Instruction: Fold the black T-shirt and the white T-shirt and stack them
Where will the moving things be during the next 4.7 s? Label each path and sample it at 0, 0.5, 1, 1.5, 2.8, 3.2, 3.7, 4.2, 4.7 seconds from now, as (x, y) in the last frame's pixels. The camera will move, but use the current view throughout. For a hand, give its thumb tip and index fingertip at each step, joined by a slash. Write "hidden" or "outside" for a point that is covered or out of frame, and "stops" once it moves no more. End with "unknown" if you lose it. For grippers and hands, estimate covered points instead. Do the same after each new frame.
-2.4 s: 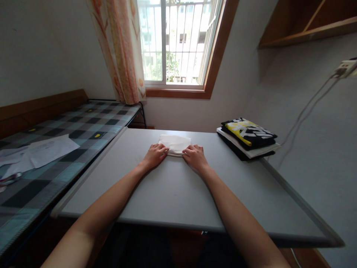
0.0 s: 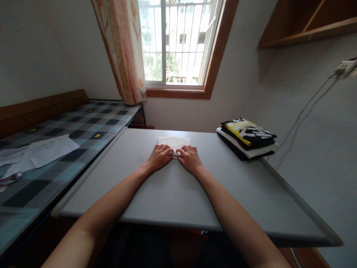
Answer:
white T-shirt: (173, 145) (174, 145) (178, 149) (179, 150) (181, 154) (181, 154) (180, 149) (177, 152) (176, 152)
left hand: (171, 157)/(172, 153) (173, 157)/(175, 155) (168, 150)/(170, 148) (164, 150)/(166, 150) (178, 165)/(178, 149) (179, 170)/(178, 149) (166, 151)/(166, 144) (178, 167)/(174, 148) (177, 166)/(174, 148)
right hand: (179, 156)/(177, 153) (177, 158)/(176, 157) (189, 155)/(187, 156) (183, 153)/(184, 155) (179, 154)/(180, 147) (181, 153)/(182, 146) (186, 151)/(187, 153) (176, 154)/(181, 145) (177, 155)/(180, 147)

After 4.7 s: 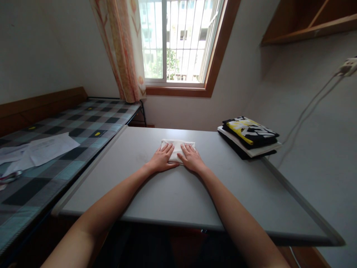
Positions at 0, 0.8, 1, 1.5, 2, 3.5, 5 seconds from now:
left hand: (178, 165)/(175, 147) (175, 164)/(175, 157) (171, 163)/(176, 159) (172, 157)/(174, 157) (172, 158)/(174, 154) (167, 155)/(171, 153) (165, 140)/(163, 138)
right hand: (178, 154)/(181, 145) (180, 151)/(180, 151) (180, 155)/(178, 155) (177, 164)/(175, 154) (178, 156)/(176, 154) (192, 160)/(185, 153) (192, 141)/(193, 141)

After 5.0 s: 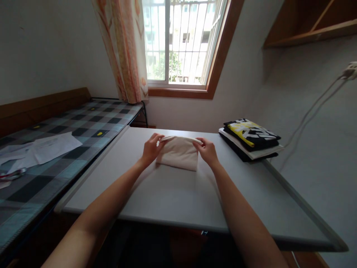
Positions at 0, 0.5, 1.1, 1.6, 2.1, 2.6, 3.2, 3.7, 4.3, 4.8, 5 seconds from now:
white T-shirt: (178, 152) (179, 148) (180, 150) (179, 148) (179, 148) (179, 147) (249, 90) (254, 128) stops
left hand: (166, 141)/(165, 139) (162, 153)/(163, 154) (163, 158)/(164, 156) (176, 160)/(177, 155) (176, 156)/(176, 156) (163, 144)/(165, 148) (167, 150)/(164, 156) (167, 150)/(165, 155) (170, 156)/(168, 147) unknown
right hand: (193, 143)/(194, 142) (195, 157)/(193, 155) (198, 164)/(195, 159) (180, 162)/(177, 152) (179, 159)/(177, 154) (185, 151)/(183, 146) (251, 101)/(256, 97) (238, 133)/(243, 127) (196, 150)/(198, 145) (194, 154)/(197, 146) (194, 154)/(197, 146)

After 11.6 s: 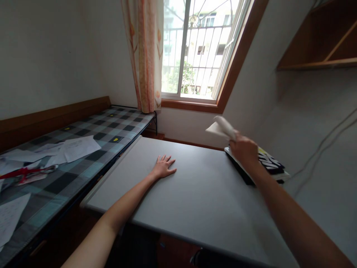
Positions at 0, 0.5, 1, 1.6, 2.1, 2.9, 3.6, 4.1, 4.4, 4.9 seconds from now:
white T-shirt: (224, 130) (194, 170) (186, 170) (185, 174) (191, 173) (189, 176) (184, 174) (184, 175) (177, 173) (178, 167)
right hand: (231, 141)/(234, 135) (190, 172)/(194, 170) (194, 157)/(194, 166) (194, 168)/(194, 162) (224, 167)/(218, 165) (195, 162)/(193, 161) (190, 170)/(188, 170) (189, 171)/(187, 172) (196, 165)/(195, 165) (216, 161)/(217, 161)

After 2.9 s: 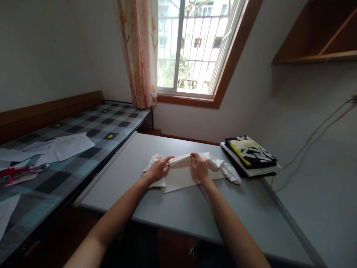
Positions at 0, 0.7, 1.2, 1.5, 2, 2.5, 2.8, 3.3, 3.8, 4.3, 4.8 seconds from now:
white T-shirt: (186, 171) (180, 170) (180, 170) (174, 168) (174, 162) (176, 165) (176, 167) (176, 169) (182, 167) (174, 162) (140, 148)
left hand: (169, 167)/(175, 159) (158, 154)/(160, 150) (169, 166)/(174, 162) (162, 163)/(161, 161) (151, 147)/(152, 145) (166, 164)/(170, 161) (166, 170)/(171, 162) (165, 156)/(164, 158) (170, 162)/(169, 156) (164, 155)/(168, 153) (150, 137)/(145, 126)
right hand: (192, 158)/(189, 157) (187, 165)/(184, 165) (186, 167)/(184, 167) (192, 161)/(191, 160) (212, 156)/(213, 156) (188, 166)/(189, 166) (196, 160)/(195, 159) (199, 158)/(200, 159) (203, 157)/(201, 158) (200, 156)/(197, 155) (198, 157)/(195, 159)

